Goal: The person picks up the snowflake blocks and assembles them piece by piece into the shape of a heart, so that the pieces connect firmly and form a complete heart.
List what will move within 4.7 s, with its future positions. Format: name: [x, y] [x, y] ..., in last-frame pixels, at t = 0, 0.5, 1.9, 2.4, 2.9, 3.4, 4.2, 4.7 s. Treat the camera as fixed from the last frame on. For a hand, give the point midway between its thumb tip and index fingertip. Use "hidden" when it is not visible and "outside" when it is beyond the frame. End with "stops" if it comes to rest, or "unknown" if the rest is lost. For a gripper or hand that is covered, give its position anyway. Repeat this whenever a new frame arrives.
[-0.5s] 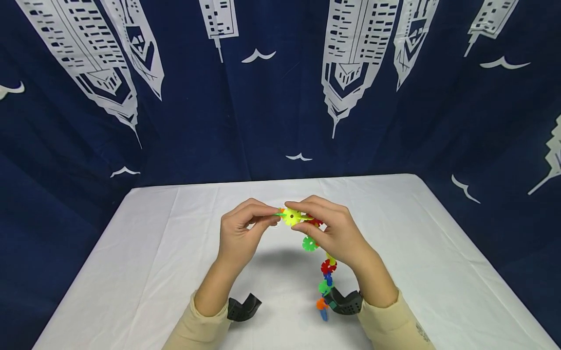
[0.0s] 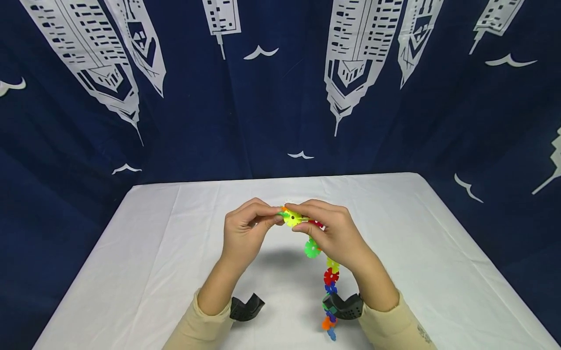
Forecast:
multicolored snowflake block chain: [331, 262] [329, 258] [323, 238] [323, 229] [324, 232] stops
green snowflake block: [283, 215] [281, 212] [303, 214] [302, 208] stops
left hand: [288, 217] [290, 211] [301, 219] [299, 213] [287, 211] [286, 220] [284, 215] [286, 210]
right hand: [295, 220] [297, 217] [310, 215] [310, 210] [307, 210] stops

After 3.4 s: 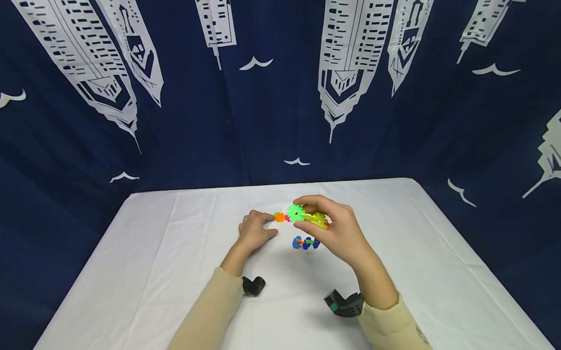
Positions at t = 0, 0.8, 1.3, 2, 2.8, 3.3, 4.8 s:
multicolored snowflake block chain: [319, 237] [318, 238] [318, 238] [316, 243] [315, 244] [321, 248] [329, 246]
green snowflake block: [296, 213] [294, 217] [294, 216] [292, 223] [293, 227] [295, 220] [306, 211]
white snowflake block: hidden [273, 221] [273, 213] [278, 220] [283, 224] [281, 215] [293, 206]
left hand: [282, 226] [280, 221] [281, 215] [287, 222] [292, 226] [288, 217] [283, 214]
right hand: [302, 215] [300, 218] [300, 218] [297, 227] [298, 231] [299, 221] [307, 210]

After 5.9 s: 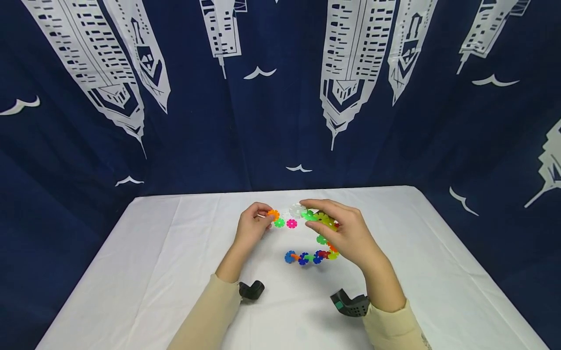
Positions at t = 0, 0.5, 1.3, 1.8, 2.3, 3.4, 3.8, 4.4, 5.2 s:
multicolored snowflake block chain: [331, 250] [327, 253] [342, 270] [345, 273] [348, 279] [340, 272] [335, 271] [326, 274] [329, 272]
green snowflake block: [309, 216] [310, 214] [307, 220] [306, 225] [307, 231] [306, 226] [305, 227] [304, 226] [302, 221]
white snowflake block: [297, 211] [301, 210] [295, 219] [294, 225] [295, 231] [296, 226] [296, 223] [293, 225] [295, 220]
orange snowflake block: [273, 215] [280, 213] [280, 218] [284, 223] [286, 229] [285, 221] stops
left hand: [279, 213] [285, 213] [287, 219] [290, 224] [290, 230] [288, 222] [289, 220] [285, 221] [284, 221]
right hand: [310, 214] [310, 212] [300, 221] [299, 228] [299, 233] [298, 227] [298, 226] [292, 223] [295, 219]

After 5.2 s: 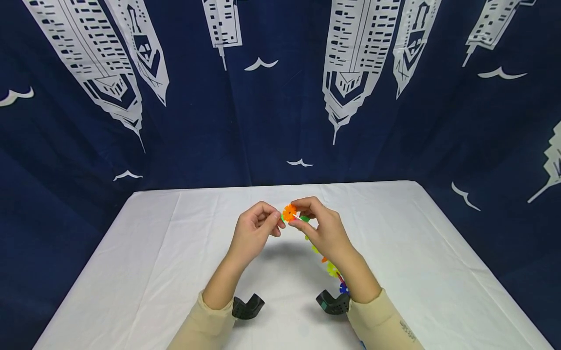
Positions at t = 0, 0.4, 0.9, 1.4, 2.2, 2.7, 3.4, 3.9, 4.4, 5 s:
multicolored snowflake block chain: [331, 268] [339, 265] [348, 261] [350, 263] [349, 263] [351, 266] [352, 266] [382, 266] [392, 274] [339, 267]
green snowflake block: [304, 217] [311, 217] [321, 214] [323, 213] [319, 216] [317, 215] [315, 224] [316, 228] [320, 226] hidden
white snowflake block: [297, 216] [301, 217] [313, 211] [315, 211] [311, 213] [308, 214] [305, 223] [307, 227] hidden hidden
orange snowflake block: [289, 213] [293, 215] [304, 207] [306, 206] [303, 209] [299, 212] [295, 222] stops
green snowflake block: [281, 217] [281, 217] [281, 217] [279, 219] [277, 198] [282, 210] [284, 218] [290, 225] [289, 218] [289, 217]
left hand: [286, 216] [292, 216] [289, 218] [285, 220] [281, 199] [288, 210] [294, 220] [294, 225] [297, 218] [293, 218]
right hand: [298, 215] [300, 216] [312, 209] [315, 208] [311, 211] [307, 214] [300, 225] [299, 231] [302, 226] [297, 228]

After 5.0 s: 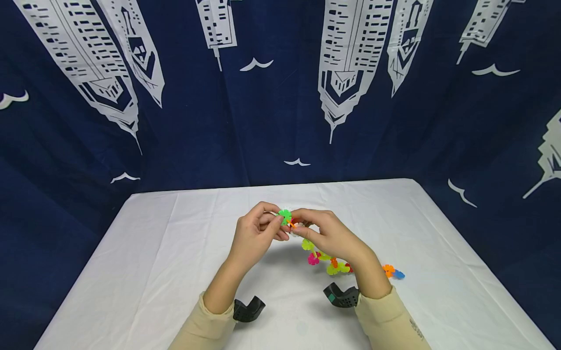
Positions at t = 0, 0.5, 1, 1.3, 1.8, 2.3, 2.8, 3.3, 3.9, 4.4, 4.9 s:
multicolored snowflake block chain: [336, 265] [339, 273] [356, 261] [364, 257] [372, 254] [373, 254] [374, 254] [374, 255] [375, 255] [374, 250] [367, 241]
white snowflake block: hidden hidden [299, 220] [305, 220] [316, 215] [316, 216] [317, 215] [315, 216] [315, 217] hidden hidden
orange snowflake block: [293, 223] [286, 220] [289, 219] [295, 218] [306, 211] [305, 212] [306, 213] [305, 214] [305, 214] [303, 217] [303, 220]
green snowflake block: [285, 216] [278, 213] [280, 213] [286, 212] [297, 206] [296, 206] [297, 207] [295, 209] [296, 210] [293, 214] [291, 219]
white snowflake block: hidden hidden hidden hidden hidden hidden [285, 215] [276, 225] [273, 224] [272, 212] [277, 215]
pink snowflake block: [290, 218] [290, 218] [290, 218] [290, 218] [290, 218] [290, 218] [285, 227] [285, 236] stops
left hand: [290, 217] [283, 211] [283, 209] [280, 208] [288, 211] [297, 211] [294, 226] [284, 227] [279, 221] [281, 208] [284, 215]
right hand: [294, 228] [291, 216] [288, 216] [293, 215] [304, 208] [304, 209] [304, 209] [303, 210] [303, 211] [301, 215] [297, 220]

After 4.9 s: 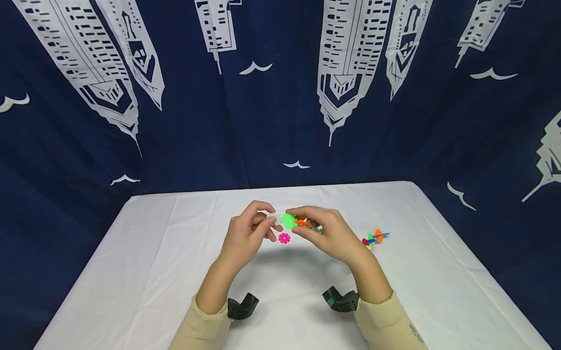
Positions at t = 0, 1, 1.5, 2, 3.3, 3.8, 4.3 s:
multicolored snowflake block chain: [366, 244] [366, 241] [364, 241] [343, 264] [342, 267] [343, 266] [362, 251]
pink snowflake block: [284, 238] [284, 238] [284, 238] [284, 238] [283, 242] [266, 221] [267, 214]
left hand: [283, 217] [290, 228] [289, 221] [285, 213] [290, 241] [270, 221] [272, 212]

